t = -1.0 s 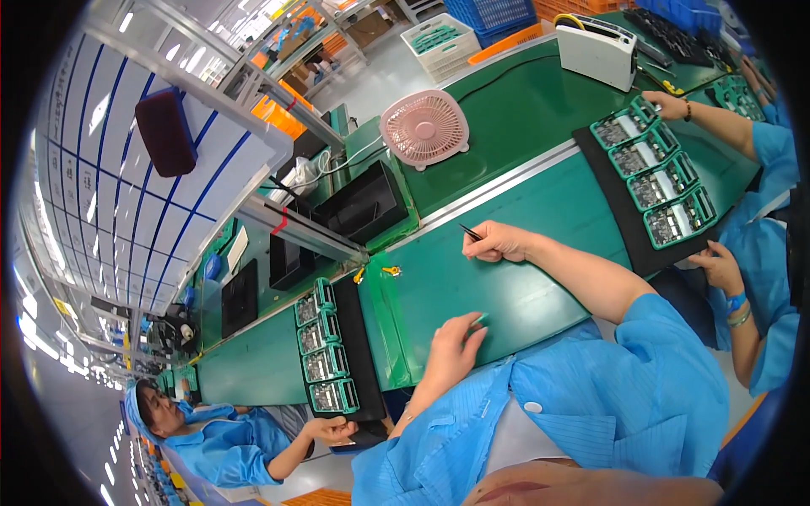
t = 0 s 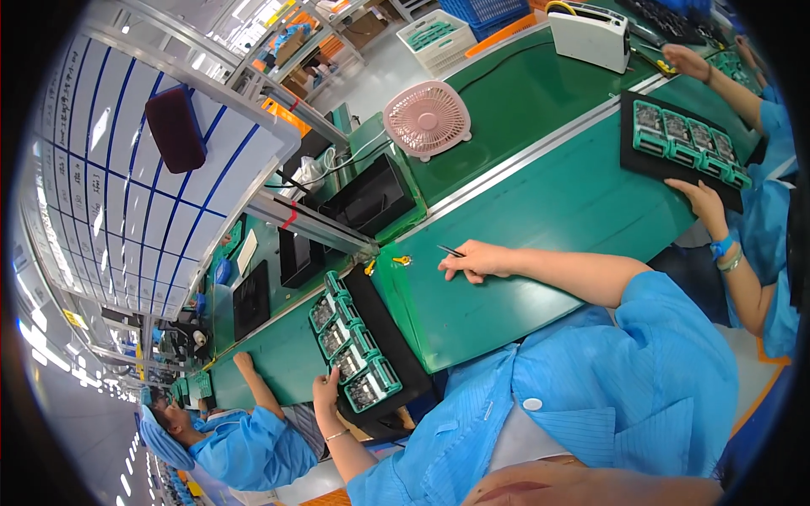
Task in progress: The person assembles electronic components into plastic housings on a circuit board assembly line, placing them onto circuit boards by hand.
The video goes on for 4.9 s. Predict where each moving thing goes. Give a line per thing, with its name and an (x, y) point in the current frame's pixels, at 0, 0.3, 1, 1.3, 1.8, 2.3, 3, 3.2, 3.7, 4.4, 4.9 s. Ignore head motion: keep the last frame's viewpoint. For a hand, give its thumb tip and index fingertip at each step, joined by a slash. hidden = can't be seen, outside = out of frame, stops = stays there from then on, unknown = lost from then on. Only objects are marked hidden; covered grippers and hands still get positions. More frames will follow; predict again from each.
black tray of green housings with circuit boards: (364, 344) (387, 350) (405, 355) (413, 338) (423, 330) (417, 337) stops
black tweezers: (454, 253) (425, 284) (437, 292) (476, 288) (492, 297) (420, 252) (379, 250) stops
left hand: (334, 366)/(331, 376) (352, 379)/(359, 380) (380, 389)/(369, 376) (379, 362)/(375, 357) (385, 345)/(374, 346) (341, 274)/(340, 269) (365, 262)/(362, 261) (368, 263)/(365, 263) stops
right hand: (444, 266)/(444, 276) (418, 294)/(424, 305) (427, 314)/(431, 306) (460, 302)/(472, 300) (485, 306)/(500, 299) (426, 255)/(433, 248) (386, 248)/(394, 234) stops

